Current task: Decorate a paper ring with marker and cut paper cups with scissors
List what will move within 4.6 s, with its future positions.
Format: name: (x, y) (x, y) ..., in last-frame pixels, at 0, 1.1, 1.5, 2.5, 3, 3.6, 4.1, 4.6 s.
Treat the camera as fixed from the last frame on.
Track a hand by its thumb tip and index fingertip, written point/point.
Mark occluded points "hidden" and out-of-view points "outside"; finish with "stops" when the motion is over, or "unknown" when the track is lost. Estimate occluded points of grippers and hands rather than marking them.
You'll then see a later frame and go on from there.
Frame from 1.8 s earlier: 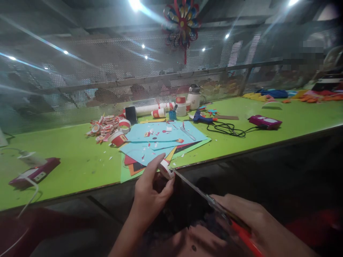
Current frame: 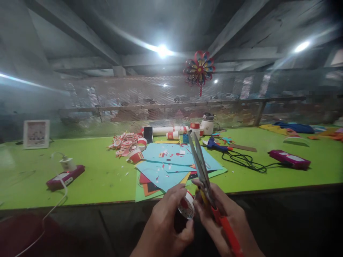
red and white paper cup base: (186, 206) (173, 193) (176, 194) (172, 205) (171, 192) (179, 193) (192, 192) (206, 209)
scissors with red and yellow handles: (207, 191) (222, 245) (221, 246) hidden hidden (228, 214) (231, 197) (225, 198)
left hand: (183, 216)/(187, 192) (176, 204)/(176, 180) (179, 206)/(177, 183) (165, 199)/(183, 196) (164, 184)/(175, 182) (172, 180)/(179, 181) (196, 199)/(191, 178) (212, 226)/(203, 198)
right hand: (198, 203)/(193, 187) outside/(211, 242) outside/(212, 250) unknown

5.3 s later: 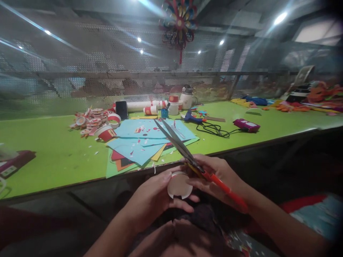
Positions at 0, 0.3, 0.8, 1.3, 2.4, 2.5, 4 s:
red and white paper cup base: (180, 186) (177, 178) (156, 157) (158, 158) (155, 160) stops
scissors with red and yellow handles: (194, 164) (195, 158) (191, 178) (187, 197) (185, 194) (183, 193) hidden
left hand: (174, 173)/(191, 169) (171, 172)/(185, 168) (153, 159)/(161, 148) (153, 161)/(162, 151) (150, 156)/(160, 150) (150, 155)/(159, 150) (149, 160)/(157, 151)
right hand: (187, 181)/(182, 168) (188, 173)/(183, 162) unknown

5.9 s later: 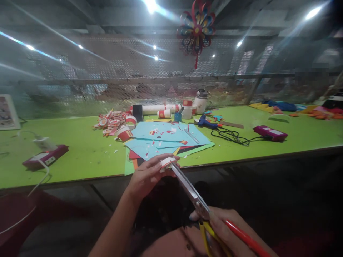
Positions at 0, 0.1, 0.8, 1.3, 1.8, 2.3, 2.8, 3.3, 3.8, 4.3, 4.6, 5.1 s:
scissors with red and yellow handles: (200, 205) (200, 205) (201, 207) (202, 207) (201, 206) (199, 209) (200, 211) (199, 207) (199, 211) stops
left hand: (162, 164)/(172, 156) (163, 164)/(172, 156) (163, 165)/(171, 156) (165, 163)/(174, 156) (164, 163)/(174, 156) (161, 162)/(170, 154) (171, 169)/(169, 153) (172, 172)/(170, 153) (173, 174)/(170, 154) (171, 174)/(170, 153) (170, 175)/(169, 154) (170, 177)/(170, 156)
right hand: (210, 210)/(191, 224) (210, 210)/(190, 223) (210, 210)/(191, 224) (203, 206)/(194, 227) (202, 208)/(190, 220) (201, 216)/(188, 220) (194, 225)/(186, 209) (195, 227)/(188, 214) (194, 228)/(187, 210) (194, 229)/(189, 221) (195, 230)/(187, 214) (196, 226)/(190, 223)

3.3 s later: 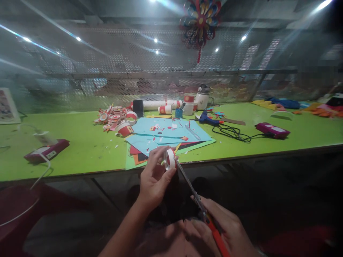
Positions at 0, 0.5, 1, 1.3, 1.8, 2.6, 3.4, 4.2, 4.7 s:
red and white paper cup base: (170, 158) (170, 159) (168, 160) (169, 160) (170, 161) (171, 163) (166, 168) (166, 172) (166, 173)
scissors with red and yellow handles: (199, 202) (200, 205) (200, 206) (199, 206) (201, 206) (210, 203) hidden hidden (209, 215)
left hand: (174, 167)/(172, 148) (174, 169)/(172, 149) (173, 169)/(172, 149) (172, 170)/(170, 149) (172, 172)/(172, 151) (172, 170)/(174, 154) (161, 157)/(176, 168) (163, 159)/(172, 171) (162, 162)/(172, 173)
right hand: (195, 220)/(188, 208) (195, 221)/(188, 204) (195, 223)/(190, 215) (195, 224)/(187, 208) (196, 220)/(190, 217) (206, 219)/(195, 213) unknown

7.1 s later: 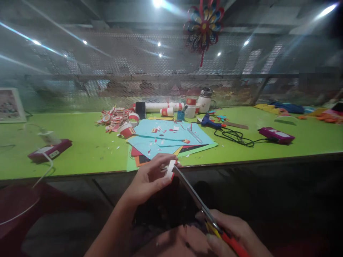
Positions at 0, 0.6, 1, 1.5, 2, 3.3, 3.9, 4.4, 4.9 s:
red and white paper cup base: (170, 170) (172, 168) (172, 170) (172, 171) (172, 170) (168, 169) (164, 174) (164, 180) (164, 180)
scissors with red and yellow handles: (207, 214) (210, 210) (209, 211) (210, 212) (210, 214) (211, 210) (218, 221) stops
left hand: (171, 181)/(176, 159) (172, 177)/(176, 157) (173, 179)/(172, 159) (173, 181)/(171, 159) (174, 180)/(172, 159) (171, 178)/(168, 157) (165, 187)/(168, 161) (161, 189)/(174, 168) (160, 188)/(174, 170)
right hand: (205, 234)/(193, 227) (212, 225)/(203, 202) (208, 224)/(205, 198) (214, 226)/(207, 201) (210, 229)/(205, 204) (218, 226)/(204, 202) (219, 247)/(202, 229) unknown

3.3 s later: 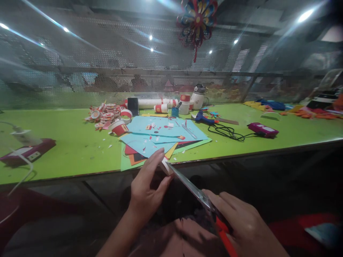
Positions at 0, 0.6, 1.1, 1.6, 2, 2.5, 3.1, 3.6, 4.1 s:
red and white paper cup base: (166, 166) (161, 172) (162, 178) (162, 177) (161, 177) (161, 175) (160, 166) (162, 174) (164, 174)
scissors with red and yellow handles: (207, 203) (216, 214) (215, 215) (214, 216) (214, 217) (212, 215) (204, 207) (210, 210) (217, 213)
left hand: (168, 175)/(165, 154) (163, 184)/(165, 158) (159, 187)/(171, 165) (158, 186)/(171, 166) (158, 185)/(170, 167) (156, 182)/(170, 167) (161, 178)/(163, 155) (155, 163)/(171, 171) (160, 161)/(171, 172)
right hand: (215, 218)/(201, 196) (218, 239)/(201, 222) unknown

